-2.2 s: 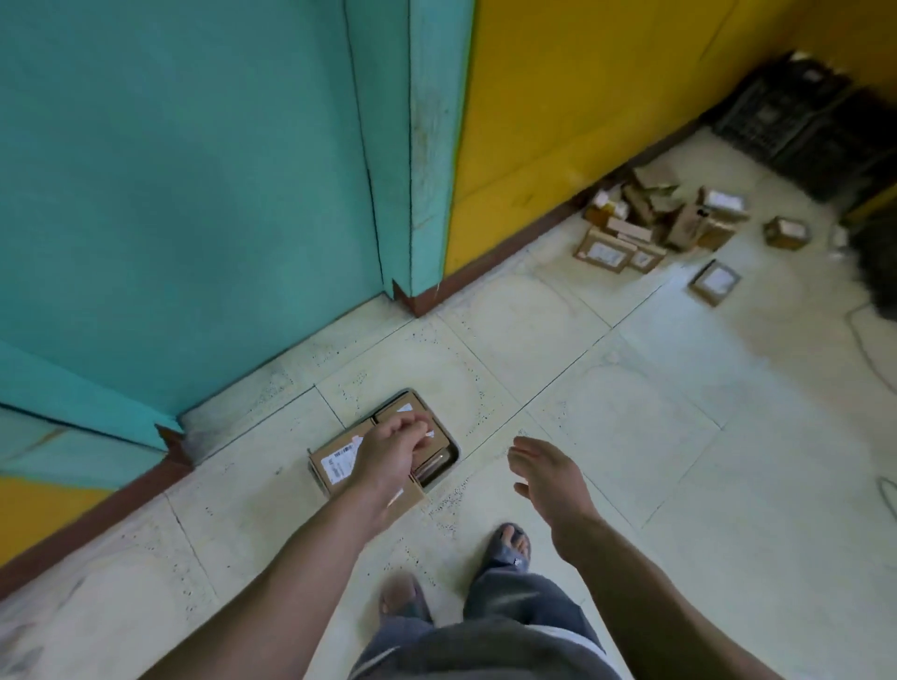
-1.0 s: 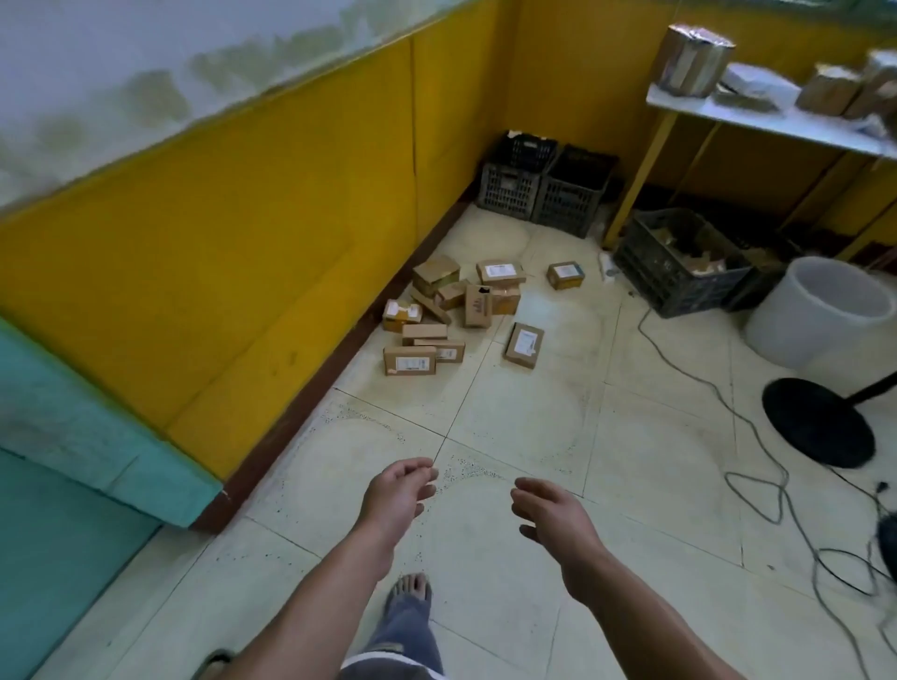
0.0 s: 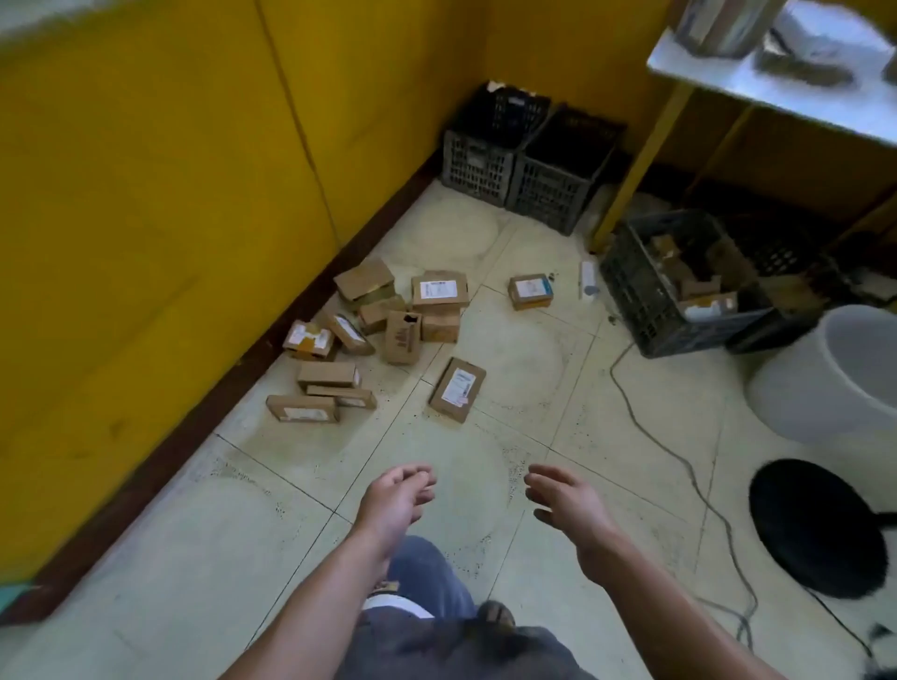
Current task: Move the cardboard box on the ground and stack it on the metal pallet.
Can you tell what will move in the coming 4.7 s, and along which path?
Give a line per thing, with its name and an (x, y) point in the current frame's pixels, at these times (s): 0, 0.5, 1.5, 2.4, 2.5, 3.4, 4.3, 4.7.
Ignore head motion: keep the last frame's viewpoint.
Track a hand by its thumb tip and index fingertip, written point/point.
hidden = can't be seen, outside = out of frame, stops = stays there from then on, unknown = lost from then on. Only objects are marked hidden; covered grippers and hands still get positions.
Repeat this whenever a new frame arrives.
flat cardboard box with white label and red sticker: (457, 388) (457, 388) (457, 388) (455, 386) (457, 385) (420, 300) (348, 551) outside
left hand: (421, 474)/(430, 469) (410, 352)/(416, 348) (456, 383)/(456, 377) (455, 404)/(454, 401) (456, 404)/(455, 399) (421, 327)/(412, 324) (419, 639)/(382, 654) outside
right hand: (530, 477)/(526, 467) (497, 335)/(494, 336) (481, 358)/(479, 360) (477, 369)/(470, 372) (477, 368)/(471, 371) (453, 274)/(439, 274) (360, 451)/(339, 461) (233, 666)/(215, 676)

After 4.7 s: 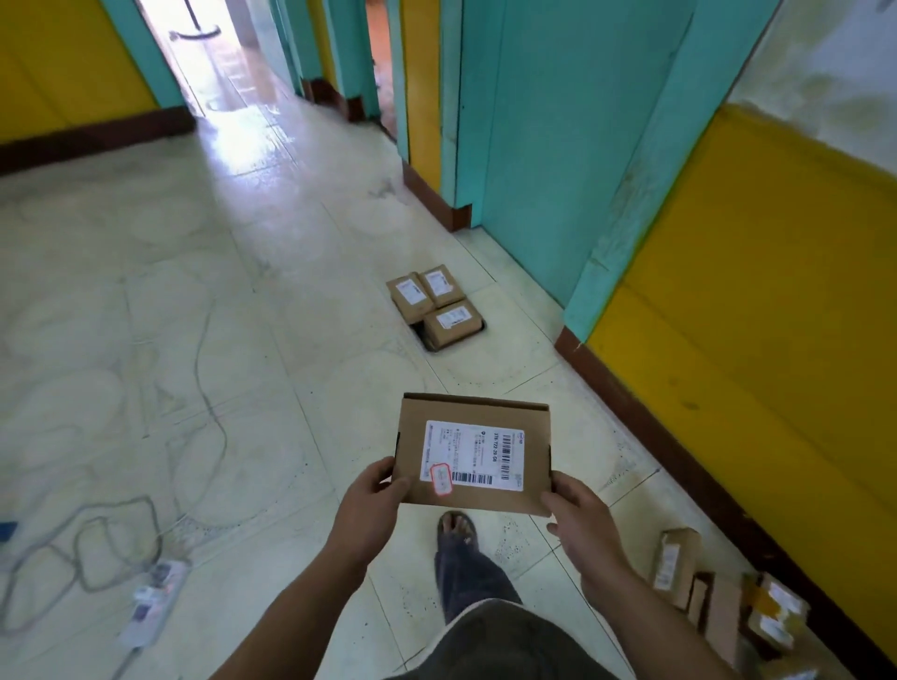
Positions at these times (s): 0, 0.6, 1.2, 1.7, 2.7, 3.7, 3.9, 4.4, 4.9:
flat cardboard box with white label and red sticker: (472, 453) (377, 268) (405, 223) (444, 237) (446, 304) stops
left hand: (407, 472)/(404, 454) (333, 283)/(332, 280) (372, 235)/(374, 234) (430, 253)/(422, 249) (437, 314)/(437, 315) (422, 268)/(422, 270) (420, 236)/(422, 234) (431, 127)/(437, 128) (468, 81)/(476, 82)
right hand: (539, 485)/(538, 472) (421, 276)/(422, 276) (435, 230)/(436, 229) (472, 239)/(471, 235) (467, 301)/(465, 303) (463, 263)/(464, 268) (461, 238)/(461, 242) (475, 152)/(474, 155) (508, 110)/(508, 113)

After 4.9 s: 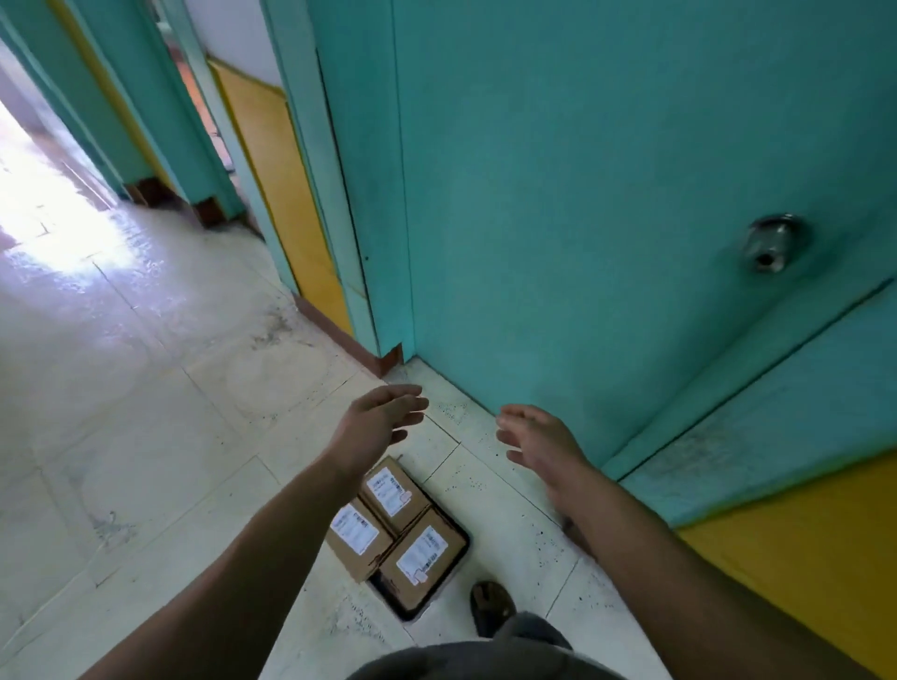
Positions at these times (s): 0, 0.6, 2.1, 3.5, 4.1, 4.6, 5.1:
left hand: (410, 396)/(426, 390) (593, 663)/outside unknown
right hand: (500, 418)/(496, 410) outside unknown

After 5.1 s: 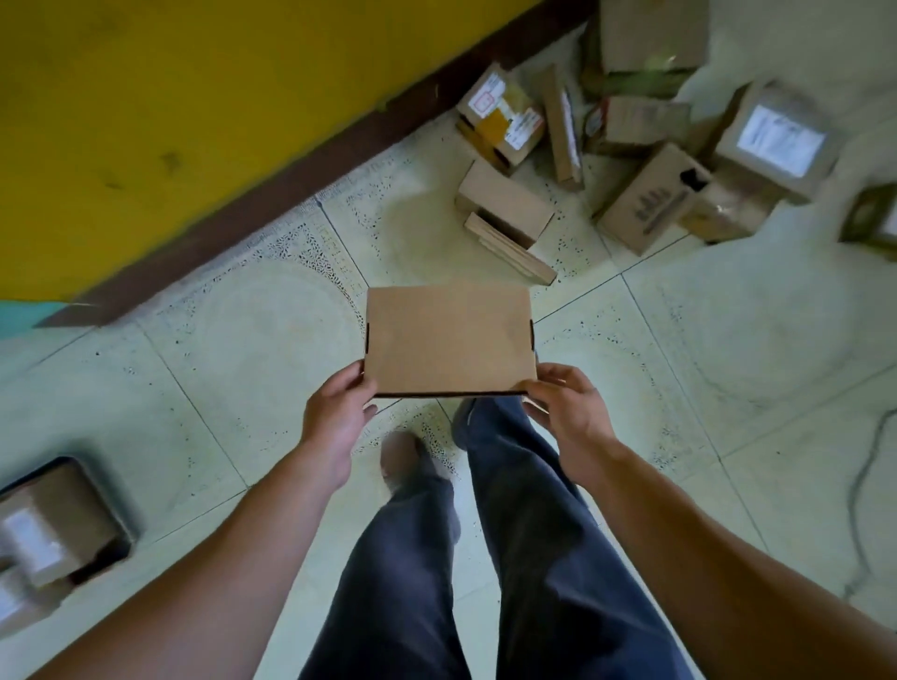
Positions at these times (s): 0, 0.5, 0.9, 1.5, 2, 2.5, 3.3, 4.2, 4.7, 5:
flat brown cardboard box with plain back: (450, 339) (349, 534) outside outside outside outside outside outside outside outside
left hand: (373, 381)/(370, 358) outside/(187, 635) outside outside outside outside outside outside outside outside
right hand: (522, 384)/(529, 371) (505, 643)/(511, 611) outside outside outside outside outside outside outside outside

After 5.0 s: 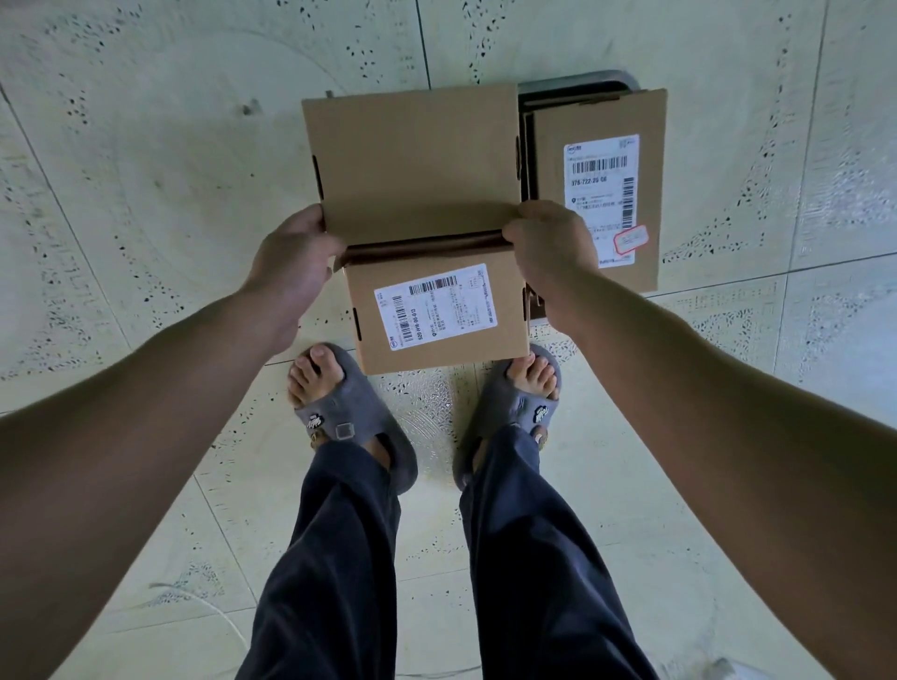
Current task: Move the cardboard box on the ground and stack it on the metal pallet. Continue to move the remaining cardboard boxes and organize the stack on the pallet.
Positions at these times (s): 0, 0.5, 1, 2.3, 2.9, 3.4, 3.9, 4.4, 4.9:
flat brown cardboard box with plain back: (415, 165) (422, 180) (423, 182) (435, 193) (435, 193) (435, 193) (435, 193) hidden hidden
left hand: (347, 242)/(367, 218) (358, 253)/(375, 226) (362, 256)/(366, 244) (374, 284)/(358, 251) unknown
right hand: (520, 240)/(508, 225) (519, 255)/(495, 253) (548, 327)/(540, 331) (527, 414)/(509, 423) outside unknown

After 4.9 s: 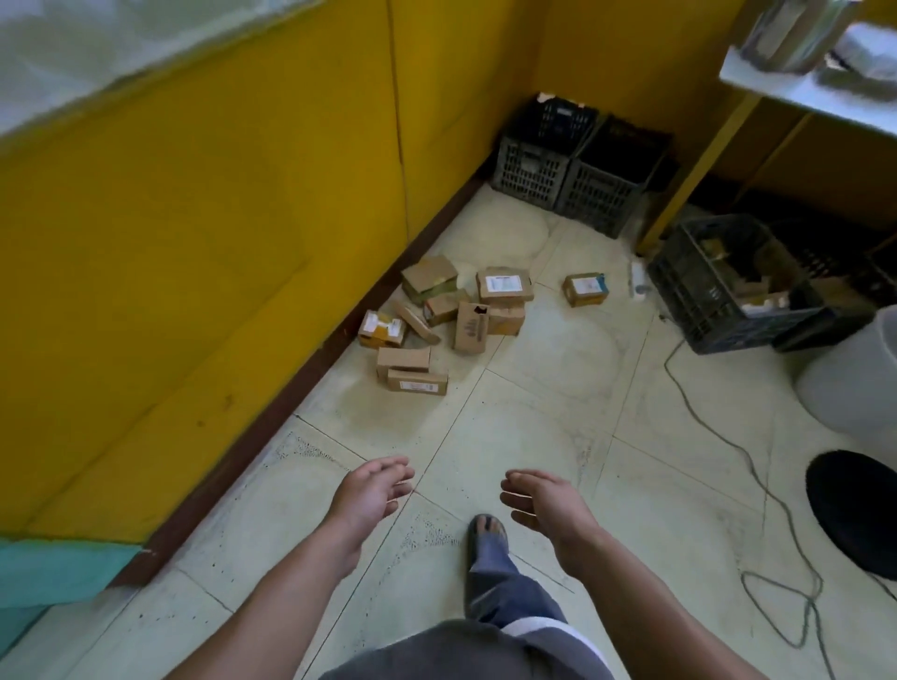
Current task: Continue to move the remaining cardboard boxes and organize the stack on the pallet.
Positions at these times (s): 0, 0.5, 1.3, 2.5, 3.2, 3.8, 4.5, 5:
thin brown cardboard box with creased edge: (418, 383) (418, 383) (418, 383) (422, 367) (405, 230) (364, 237) (326, 492) outside
left hand: (399, 465)/(410, 459) (374, 361)/(382, 358) (390, 362)/(386, 364) (388, 352)/(385, 351) (358, 238)/(355, 234) (338, 263)/(332, 260) (413, 570)/(395, 579) outside
right hand: (518, 479)/(504, 475) (472, 355)/(463, 358) (443, 359)/(456, 362) (456, 350)/(456, 356) (451, 209)/(451, 209) (429, 202)/(424, 200) (385, 385)/(372, 386) outside

